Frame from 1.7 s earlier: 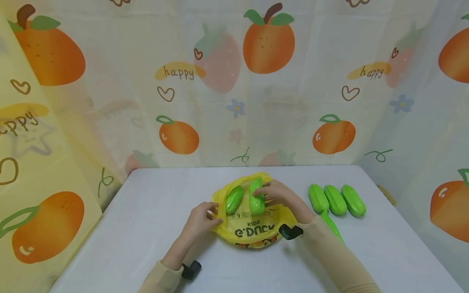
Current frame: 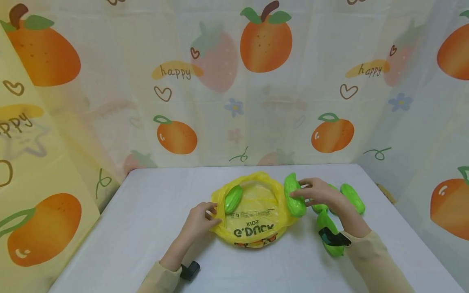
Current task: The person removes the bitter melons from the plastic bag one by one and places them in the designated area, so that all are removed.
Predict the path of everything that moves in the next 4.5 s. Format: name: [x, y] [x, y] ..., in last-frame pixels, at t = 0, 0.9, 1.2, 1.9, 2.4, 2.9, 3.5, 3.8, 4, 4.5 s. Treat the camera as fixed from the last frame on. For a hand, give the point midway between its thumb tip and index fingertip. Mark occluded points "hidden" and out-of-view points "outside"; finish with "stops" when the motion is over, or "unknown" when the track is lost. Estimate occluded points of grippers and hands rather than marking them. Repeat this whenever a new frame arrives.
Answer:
green bitter melon: [295, 195] [317, 199] [325, 203] [340, 210] [347, 219] [351, 229] [350, 234] stops
right hand: [289, 189] [311, 193] [319, 195] [336, 203] [342, 211] [344, 220] stops

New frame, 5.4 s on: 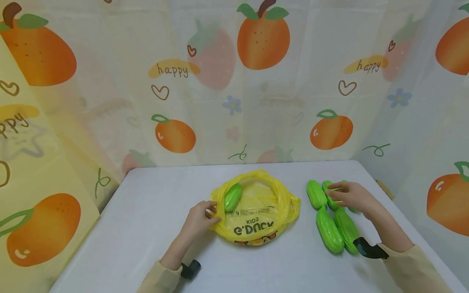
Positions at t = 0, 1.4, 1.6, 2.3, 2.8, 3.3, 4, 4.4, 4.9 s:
green bitter melon: [232, 197] [232, 197] [232, 197] [232, 197] [231, 198] [231, 199] [233, 197] [239, 195] [245, 193]
right hand: [322, 190] [254, 182] [246, 183] [235, 189] [231, 193] [230, 195] [232, 194] [236, 190] [245, 186]

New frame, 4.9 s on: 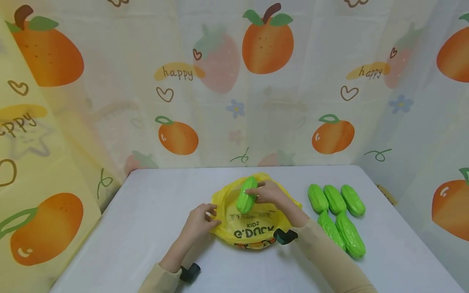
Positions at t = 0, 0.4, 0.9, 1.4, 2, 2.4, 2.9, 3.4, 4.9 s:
green bitter melon: [247, 195] [254, 194] [267, 193] [281, 192] [299, 192] [315, 194] [332, 200] [350, 207] [370, 238]
right hand: [247, 189] [254, 187] [266, 185] [279, 183] [295, 182] [308, 185] [325, 190] [344, 196] [362, 227]

